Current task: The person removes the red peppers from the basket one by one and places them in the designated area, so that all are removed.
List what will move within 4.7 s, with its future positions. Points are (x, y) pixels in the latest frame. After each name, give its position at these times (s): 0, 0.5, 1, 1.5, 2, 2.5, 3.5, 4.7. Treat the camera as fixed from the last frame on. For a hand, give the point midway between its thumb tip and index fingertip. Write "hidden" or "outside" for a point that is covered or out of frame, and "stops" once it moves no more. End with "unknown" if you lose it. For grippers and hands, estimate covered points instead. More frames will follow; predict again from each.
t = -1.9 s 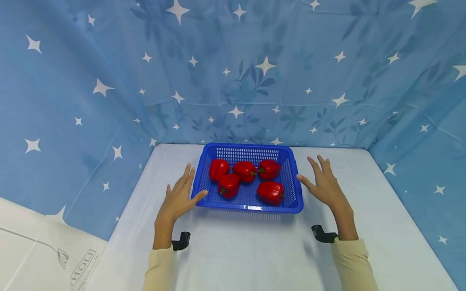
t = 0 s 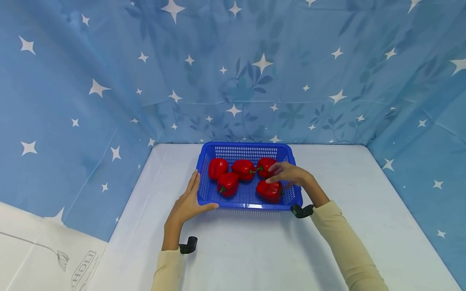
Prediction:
red bell pepper: (269, 191) (269, 191) (269, 191) (268, 192) (267, 191) (268, 189) (266, 181) (272, 169)
right hand: (272, 177) (272, 182) (271, 186) (270, 188) (271, 186) (272, 184) (269, 177) (277, 161)

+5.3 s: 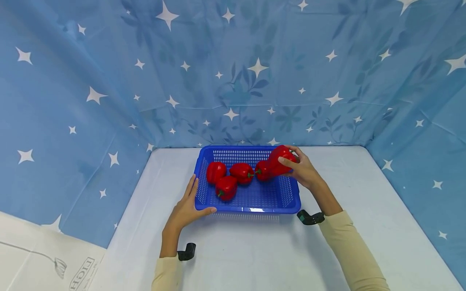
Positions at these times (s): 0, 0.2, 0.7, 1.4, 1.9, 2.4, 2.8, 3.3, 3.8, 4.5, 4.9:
red bell pepper: (282, 160) (287, 158) (308, 151) (313, 164) (312, 164) (311, 164) stops
right hand: (285, 152) (291, 148) (316, 145) (320, 158) (322, 162) (319, 163) (318, 161) (315, 161) (316, 162) (317, 165) (318, 167)

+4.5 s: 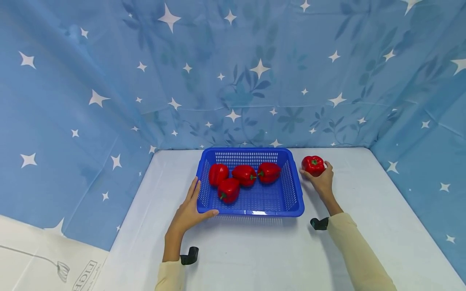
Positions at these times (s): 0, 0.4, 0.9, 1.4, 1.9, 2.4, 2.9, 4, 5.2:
right hand: (320, 166) (322, 168) (328, 172) (330, 155) (297, 151) (273, 158) (269, 164) (267, 170) (268, 169)

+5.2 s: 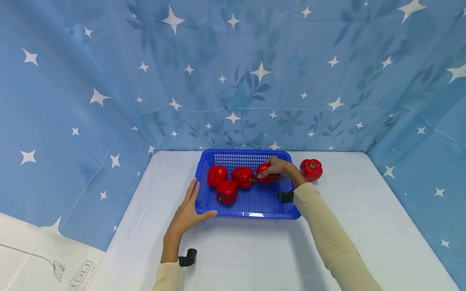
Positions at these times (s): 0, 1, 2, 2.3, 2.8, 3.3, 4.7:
red bell pepper: (268, 174) (268, 172) (265, 167) (268, 164) (270, 159) (279, 152) (336, 150)
right hand: (267, 171) (267, 168) (268, 163) (271, 159) (275, 154) (286, 147) (347, 147)

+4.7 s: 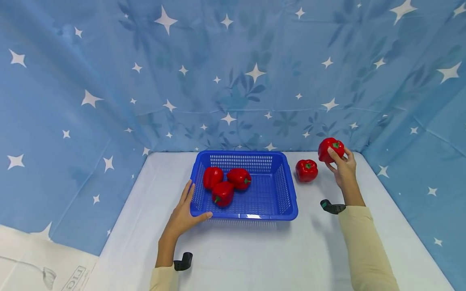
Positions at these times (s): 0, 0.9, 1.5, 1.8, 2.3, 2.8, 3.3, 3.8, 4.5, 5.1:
red bell pepper: (331, 150) (330, 172) stops
right hand: (342, 147) (340, 168) unknown

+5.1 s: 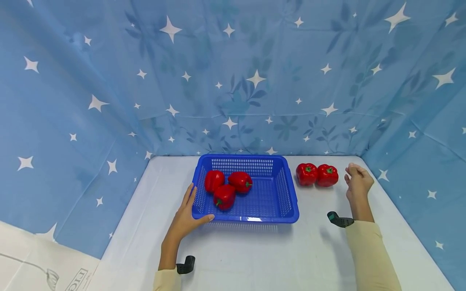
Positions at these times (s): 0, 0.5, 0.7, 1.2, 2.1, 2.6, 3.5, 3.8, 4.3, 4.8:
right hand: (356, 163) (330, 148) (313, 146) (280, 150) (258, 164) (252, 168) (244, 176) stops

